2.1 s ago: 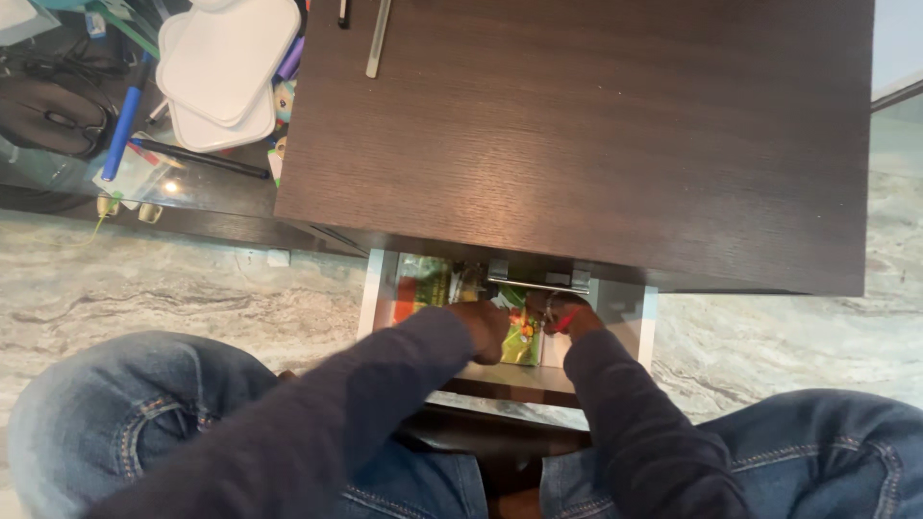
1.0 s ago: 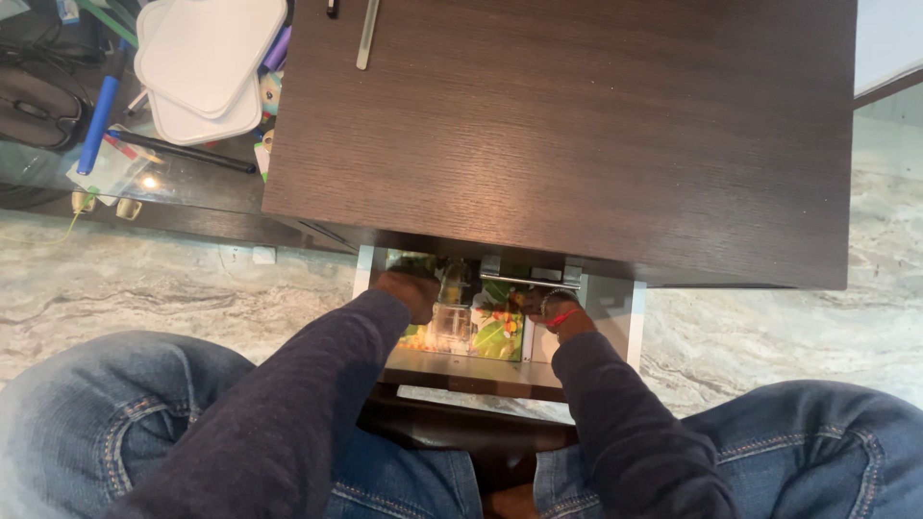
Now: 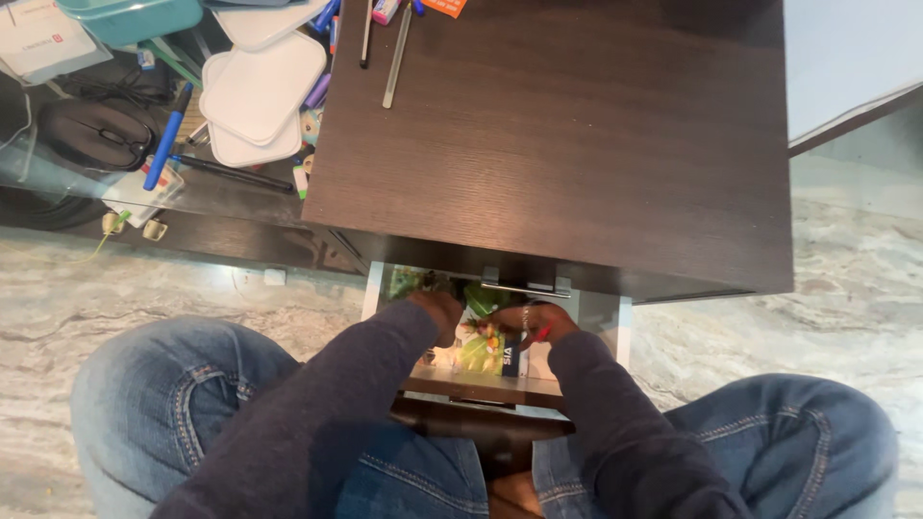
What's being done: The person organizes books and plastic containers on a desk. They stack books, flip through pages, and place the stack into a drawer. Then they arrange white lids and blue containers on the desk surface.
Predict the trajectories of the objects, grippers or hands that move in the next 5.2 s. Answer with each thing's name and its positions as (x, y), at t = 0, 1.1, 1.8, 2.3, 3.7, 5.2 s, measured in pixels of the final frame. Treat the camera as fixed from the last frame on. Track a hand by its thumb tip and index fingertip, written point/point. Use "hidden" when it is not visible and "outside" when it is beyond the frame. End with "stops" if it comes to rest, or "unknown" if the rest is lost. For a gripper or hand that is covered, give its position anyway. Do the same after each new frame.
stack of books with green cover: (464, 329) (504, 321) (504, 321) (504, 321) hidden hidden
dark wooden drawer with white sides: (496, 346) (495, 353) (490, 336) (492, 325) (497, 296) (496, 289)
left hand: (438, 339)/(441, 330) (430, 399)/(425, 365) (437, 376)/(428, 342) (456, 354)/(458, 332) (445, 324)/(441, 318) (383, 52)/(372, 44)
right hand: (483, 319)/(488, 325) (537, 435)/(523, 414) (535, 399)/(522, 374) (532, 382)/(519, 361) (532, 365)/(538, 315) (555, 196)/(562, 154)

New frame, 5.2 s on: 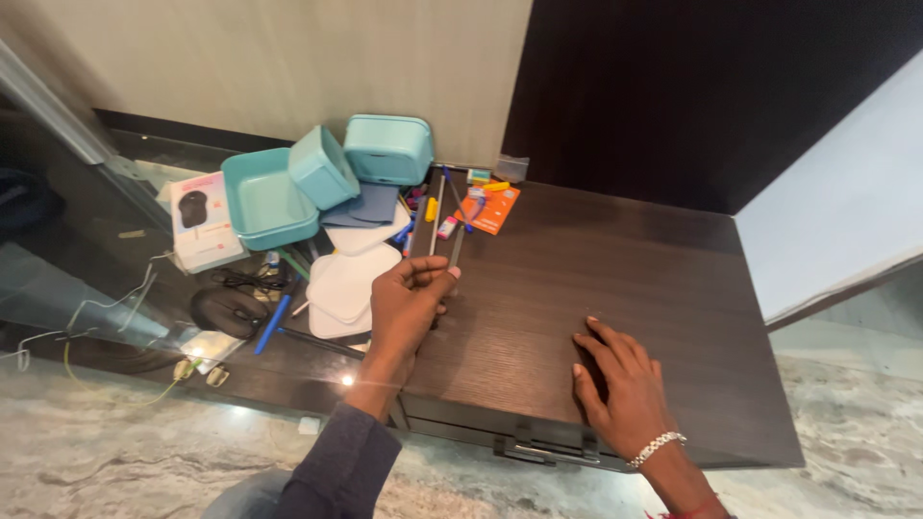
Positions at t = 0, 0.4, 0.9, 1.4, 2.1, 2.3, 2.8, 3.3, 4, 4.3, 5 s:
small white lid: (353, 281) (353, 281) (366, 272) (363, 273) (373, 235) (472, 256) (556, 327) (589, 313) (614, 302) stops
small white lid: (340, 320) (340, 320) (340, 320) (340, 320) (340, 320) (340, 320) (340, 320) (355, 302) (331, 292) (346, 286) (357, 229)
left hand: (457, 272)/(447, 264) (415, 255)/(405, 249) (387, 284)/(331, 246) (385, 312)/(327, 252) (394, 255)/(324, 217) (477, 292)/(428, 233) (533, 357)/(528, 277) (385, 301)/(326, 252) (389, 324)/(321, 265) (388, 322)/(330, 255) (351, 242)/(357, 226)
right hand: (578, 370)/(581, 338) (581, 371)/(584, 343) (582, 372)/(585, 347) (580, 371)/(584, 345) (578, 367)/(582, 344) (580, 366)/(586, 340) (584, 369)/(574, 336) (597, 362)/(612, 326) (613, 351)/(648, 322) stops

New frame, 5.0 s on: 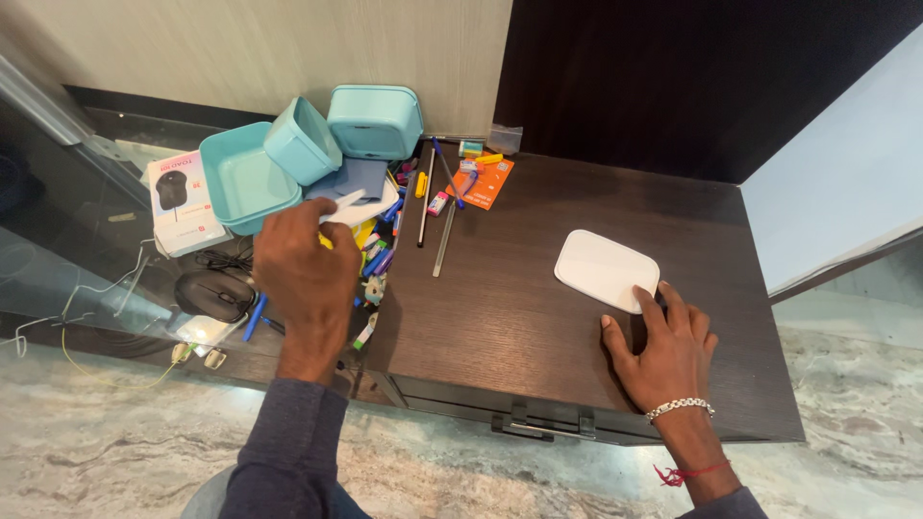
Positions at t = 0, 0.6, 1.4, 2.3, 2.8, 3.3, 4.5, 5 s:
small white lid: (607, 271) (618, 273) (631, 277) (631, 277) (631, 277) (631, 277) (661, 288) (672, 287)
small white lid: (332, 209) (538, 312) (548, 302) stops
large white lid: (363, 205) (363, 205) (363, 205) (344, 192) (345, 182) (346, 181) (584, 289) (573, 281)
left hand: (327, 224)/(332, 206) (479, 318)/(508, 308) (367, 271)/(364, 243) (373, 272)/(342, 213) (368, 248)/(342, 192) (363, 216)/(346, 165) (522, 318)/(528, 306) (543, 325)/(545, 310)
right hand: (605, 325)/(639, 293) (610, 327)/(636, 289) (573, 348)/(580, 307) (575, 348)/(581, 305) (575, 348)/(581, 306) (575, 347)/(584, 306) (613, 337)/(636, 308) (666, 322)/(683, 294)

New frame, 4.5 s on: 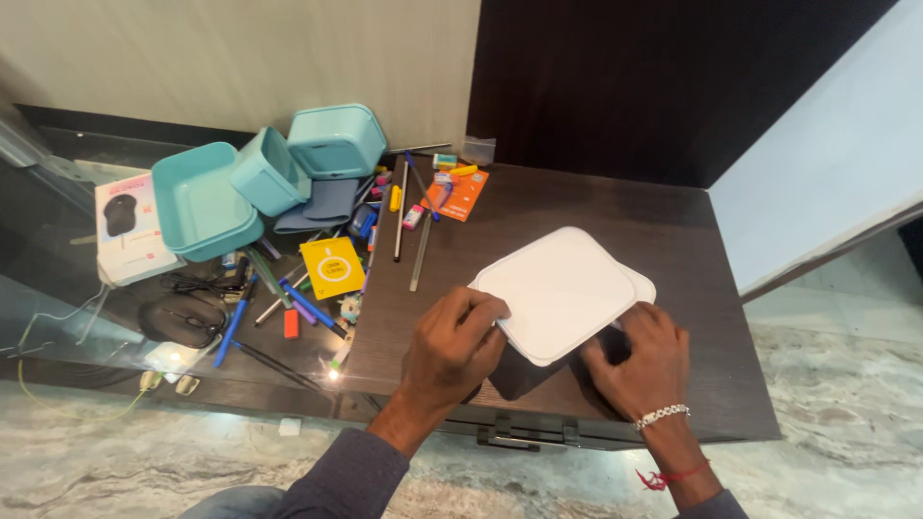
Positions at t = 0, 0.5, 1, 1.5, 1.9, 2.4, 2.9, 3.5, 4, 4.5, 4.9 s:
small white lid: (632, 290) (642, 288) (653, 290) (653, 290) (653, 290) (690, 307) (655, 289) (654, 285) (664, 285) (664, 281) (663, 270)
small white lid: (513, 306) (513, 306) (519, 306) (492, 284) (496, 283) (502, 283) (499, 281) (502, 272) (511, 270) (508, 270) (505, 259)
large white lid: (554, 294) (545, 286) (587, 284) (585, 277) (572, 278) (577, 285) (571, 281) (571, 287) (583, 288) (582, 285) (583, 270)
left hand: (495, 326)/(500, 314) (517, 332)/(518, 317) (526, 338)/(521, 307) (486, 309)/(491, 290) (525, 337)/(533, 290) (532, 342)/(530, 298) (534, 346)/(525, 295) (541, 352)/(539, 298) (534, 348)/(524, 296) (533, 349)/(525, 298) (521, 332)/(510, 272)
right hand: (588, 340)/(609, 310) (638, 322)/(654, 294) (575, 337)/(585, 304) (601, 337)/(592, 315) (599, 329)/(602, 300) (621, 315)/(672, 296) (576, 334)/(600, 306) (580, 333)/(596, 305) (545, 352)/(563, 300) (538, 311)/(574, 264) (535, 286)/(561, 248)

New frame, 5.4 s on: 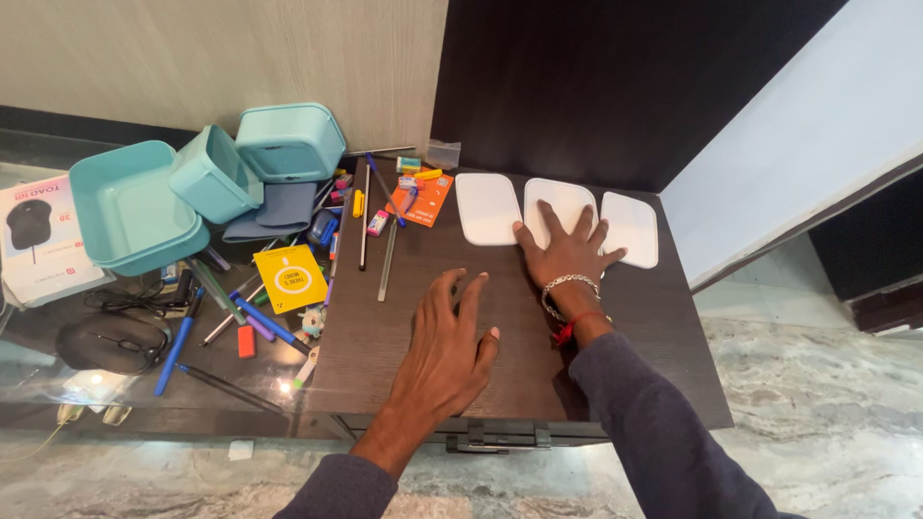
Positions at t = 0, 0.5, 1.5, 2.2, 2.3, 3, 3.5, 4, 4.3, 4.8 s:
small white lid: (630, 229) (621, 224) (616, 223) (622, 224) (617, 224) stops
left hand: (493, 333)/(477, 277) (495, 332)/(477, 276) (498, 308)/(465, 238) (495, 310)/(469, 248) (494, 310)/(471, 249) (495, 311)/(473, 249) (503, 302)/(477, 246) (504, 307)/(478, 245) (470, 307)/(455, 270) (277, 269)/(262, 243)
right hand: (516, 228)/(543, 204) (534, 218)/(567, 199) (591, 257)/(606, 237) (592, 255)/(611, 239) (589, 257)/(607, 242) (573, 278)/(592, 251) (570, 278)/(593, 247) (574, 272)/(599, 234) (581, 271)/(600, 248) (589, 278)/(603, 278)

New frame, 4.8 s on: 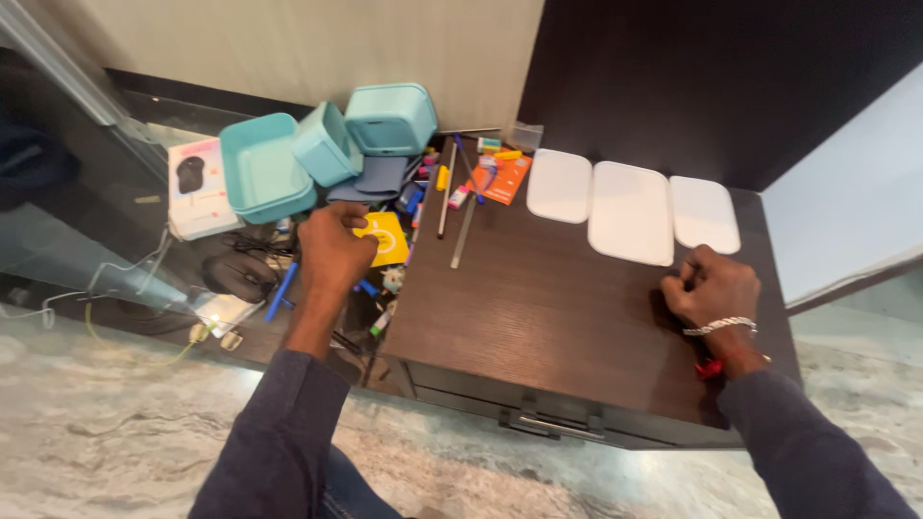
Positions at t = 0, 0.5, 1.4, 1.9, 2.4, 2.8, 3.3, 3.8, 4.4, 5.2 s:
large teal container: (267, 169) (262, 175) (271, 95) (534, 180) (623, 240) (639, 233) (637, 234) (647, 222) (643, 205) (646, 203)
left hand: (372, 235)/(362, 212) (307, 229)/(277, 193) (277, 168)/(268, 152) (487, 249)/(512, 217) (592, 307)/(618, 278) (634, 343)/(656, 294) (606, 312)/(601, 267) (615, 335)/(629, 281) (615, 335)/(623, 288) (618, 334)/(623, 291)
right hand: (673, 275)/(689, 276) (678, 276)/(691, 278) (680, 277)/(689, 278) (678, 268)/(692, 274) (694, 254)/(699, 267) (683, 253)/(699, 255) (677, 254)/(692, 259) (647, 268)/(696, 222) (639, 259)/(695, 220) (641, 263)/(685, 233)

